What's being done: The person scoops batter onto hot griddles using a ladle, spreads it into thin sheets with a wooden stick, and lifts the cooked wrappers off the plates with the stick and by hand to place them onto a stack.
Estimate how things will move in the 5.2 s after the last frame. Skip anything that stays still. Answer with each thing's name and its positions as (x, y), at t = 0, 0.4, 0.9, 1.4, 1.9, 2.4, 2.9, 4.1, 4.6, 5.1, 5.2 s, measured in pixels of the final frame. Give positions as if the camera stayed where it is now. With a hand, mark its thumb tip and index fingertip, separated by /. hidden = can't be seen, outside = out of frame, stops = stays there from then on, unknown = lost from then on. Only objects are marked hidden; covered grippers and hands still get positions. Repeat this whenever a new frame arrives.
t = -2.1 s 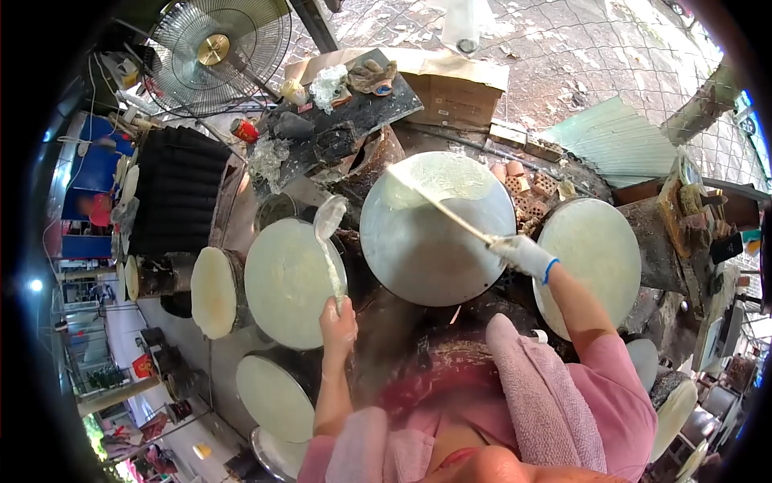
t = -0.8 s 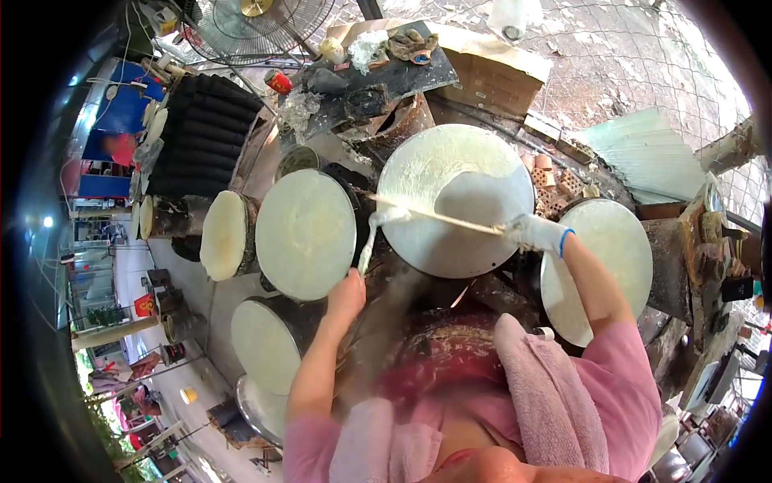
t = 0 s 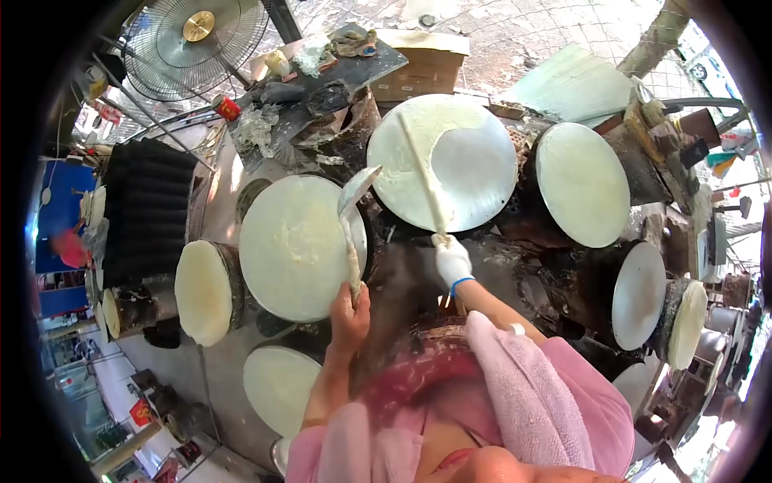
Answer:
metal ladle: (347, 227) (356, 247) (390, 235) (422, 229) (404, 251) (422, 207) (422, 209) (422, 203) (534, 250) (604, 353) (580, 378)
long wooden stick: (425, 181) (453, 184) (491, 166) (488, 160) (486, 109) (502, 175) (502, 163) (452, 219) (598, 313) (617, 329) (613, 337)
left hand: (364, 287)/(361, 294) (380, 302)/(379, 313) (422, 295)/(421, 298) (456, 286)/(454, 288) (441, 304)/(438, 307) (450, 267)/(448, 272) (452, 262)/(452, 268) (420, 207)/(420, 216) (508, 252)/(524, 270) (580, 378)/(594, 384) (557, 402)/(573, 403)
right hand: (436, 235)/(441, 239) (478, 237)/(483, 245) (517, 209)/(518, 218) (522, 203)/(522, 202) (498, 118)/(501, 109) (533, 217)/(527, 210) (533, 205)/(528, 195) (473, 267)/(464, 266) (582, 350)/(585, 341) (607, 373)/(604, 362) (607, 383)/(603, 372)

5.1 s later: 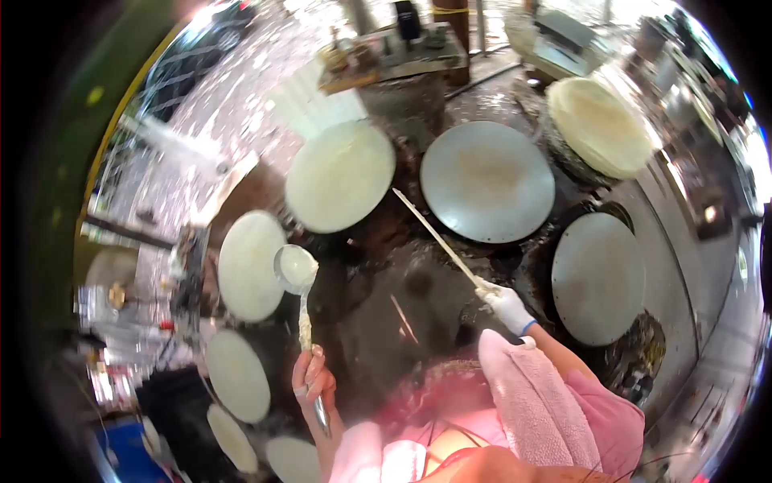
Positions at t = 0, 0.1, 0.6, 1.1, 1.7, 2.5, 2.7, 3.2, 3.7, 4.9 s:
metal ladle: (303, 320) (303, 353) outside outside outside outside outside (455, 365) (532, 176) (399, 150)
long wooden stick: (444, 245) (433, 261) (358, 406) (386, 470) outside (394, 463) (414, 434) (544, 307) (555, 189) (509, 175)
left hand: (299, 354)/(313, 351) (302, 383)/(315, 377) outside outside outside outside outside (441, 381)/(458, 390) (536, 177)/(537, 192) (399, 183)/(397, 188)
right hand: (480, 291)/(477, 281) (481, 303)/(477, 294) (421, 433)/(411, 420) (432, 478)/(425, 468) outside/(460, 479) (459, 462)/(445, 449) (474, 446)/(466, 429) (555, 360)/(557, 344) (554, 250)/(566, 239) (523, 217)/(527, 212)

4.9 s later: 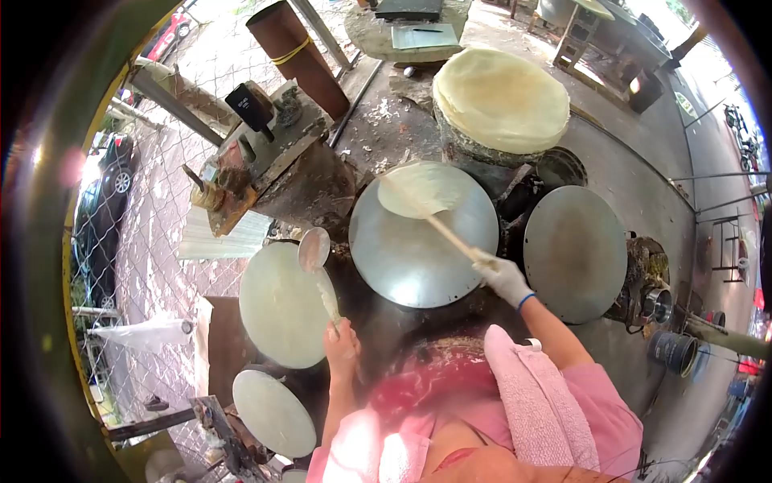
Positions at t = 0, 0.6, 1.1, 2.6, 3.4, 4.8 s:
metal ladle: (324, 285) (333, 301) (340, 310) (411, 319) (312, 353) (381, 342)
long wooden stick: (440, 226) (444, 209) (428, 228) (487, 264) (421, 304) (434, 201)
left hand: (345, 319)/(347, 323) (359, 330)/(361, 335) (367, 335)/(371, 343) (404, 361)/(399, 362) (335, 387)/(339, 392) (407, 378)/(408, 382)
right hand: (477, 264)/(477, 251) (484, 240)/(480, 233) (485, 245)/(476, 241) (516, 293)/(506, 288) (423, 331)/(430, 333) (475, 242)/(472, 218)

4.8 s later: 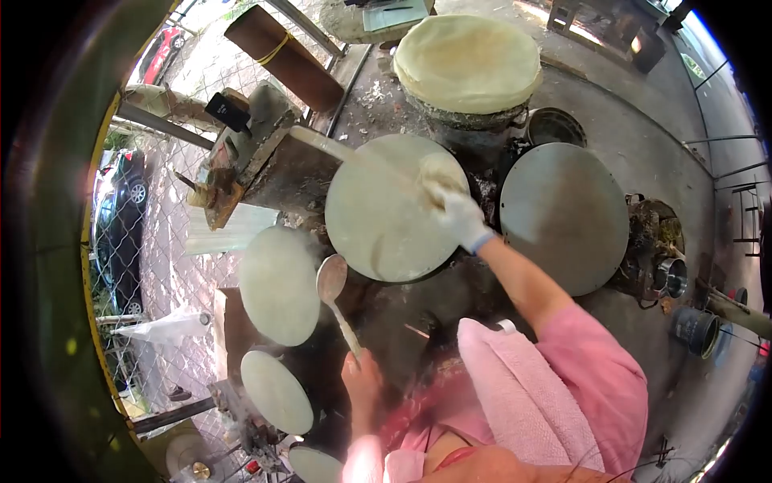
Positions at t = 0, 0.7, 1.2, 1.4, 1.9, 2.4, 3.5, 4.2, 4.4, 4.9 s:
metal ladle: (339, 314) (386, 208) (387, 255) (367, 244) (570, 202) (576, 172) (496, 267) (510, 300) (506, 308) (504, 316)
long wooden stick: (386, 171) (458, 233) (419, 251) (419, 249) (608, 235) (616, 228) (601, 203) (591, 191) (583, 229) (581, 240)
left hand: (365, 351)/(367, 355) (392, 200)/(394, 209) (387, 251)/(391, 259) (361, 244)/(367, 248) (569, 212)/(567, 230) (589, 215)/(574, 211) (514, 307)/(515, 313) (534, 330)/(536, 336) (529, 335)/(531, 343) (527, 342)/(527, 350)
right hand: (434, 209)/(428, 185) (490, 281)/(489, 267) (428, 306)/(429, 294) (436, 299)/(435, 286) (590, 306)/(602, 293) (611, 284)/(608, 277) (627, 251)/(621, 243) (631, 228)/(622, 219) (629, 253)/(619, 246) (631, 244)/(621, 236)

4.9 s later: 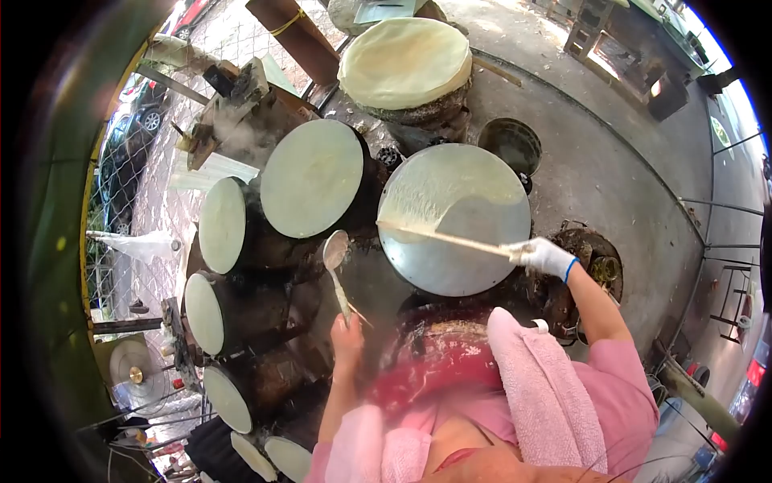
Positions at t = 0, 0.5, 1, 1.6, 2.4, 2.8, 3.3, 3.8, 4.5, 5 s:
metal ladle: (338, 281) (365, 247) (417, 306) (304, 324) (338, 343) (354, 356) (349, 365) (360, 345) (366, 343) (381, 330)
long wooden stick: (449, 239) (471, 208) (491, 259) (460, 273) (502, 239) (515, 224) (507, 186) (510, 267) (495, 266) (508, 262)
left hand: (354, 313)/(354, 321) (368, 286)/(360, 286) (401, 345)/(394, 342) (318, 356)/(317, 357) (361, 375)/(361, 378) (380, 385)/(379, 388) (377, 396)/(376, 398) (380, 376)/(382, 380) (387, 374)/(388, 379) (398, 354)/(399, 358)
right hand: (511, 260)/(505, 249) (519, 240)/(516, 229) (515, 320)/(510, 308) (445, 306)/(442, 314) (514, 290)/(514, 298) (533, 263)/(537, 268) (530, 208)/(538, 190) (514, 321)/(513, 310) (523, 315)/(524, 298) (540, 297)/(539, 282)

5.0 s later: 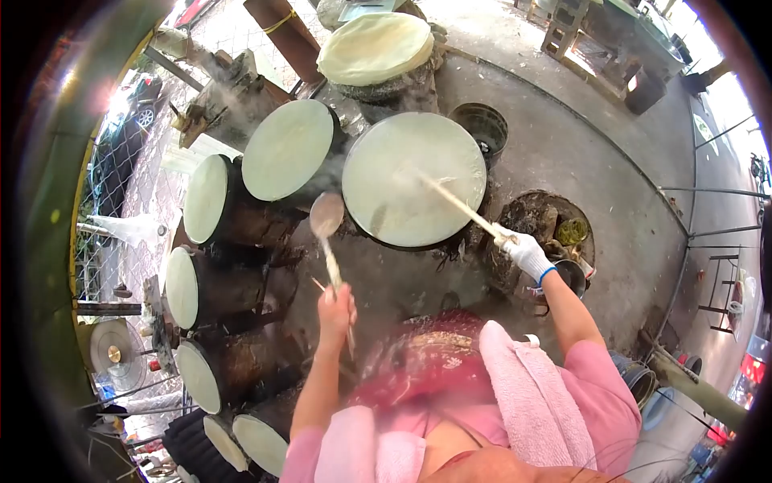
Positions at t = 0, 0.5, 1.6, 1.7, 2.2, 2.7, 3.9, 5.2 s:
metal ladle: (330, 258) (381, 238) (208, 351) (203, 373) (230, 449) (229, 457) outside outside
long wooden stick: (462, 208) (426, 251) (311, 295) (274, 299) (184, 344) (167, 368) (221, 454) (239, 461)
thin round wrapper: (198, 377) (198, 377) (198, 377) (198, 377) (198, 377) (199, 381) (267, 451) (268, 452)
left hand: (346, 285)/(348, 291) (392, 238)/(392, 245) (219, 367)/(223, 368) (213, 385)/(216, 383) (237, 454)/(233, 448) (234, 465)/(228, 459) outside outside
right hand: (497, 241)/(496, 229) (449, 300)/(451, 288) (346, 307)/(348, 289) (309, 313)/(305, 296) (196, 335)/(188, 326) (179, 359)/(174, 354) (234, 444)/(231, 440) (237, 444)/(235, 443)

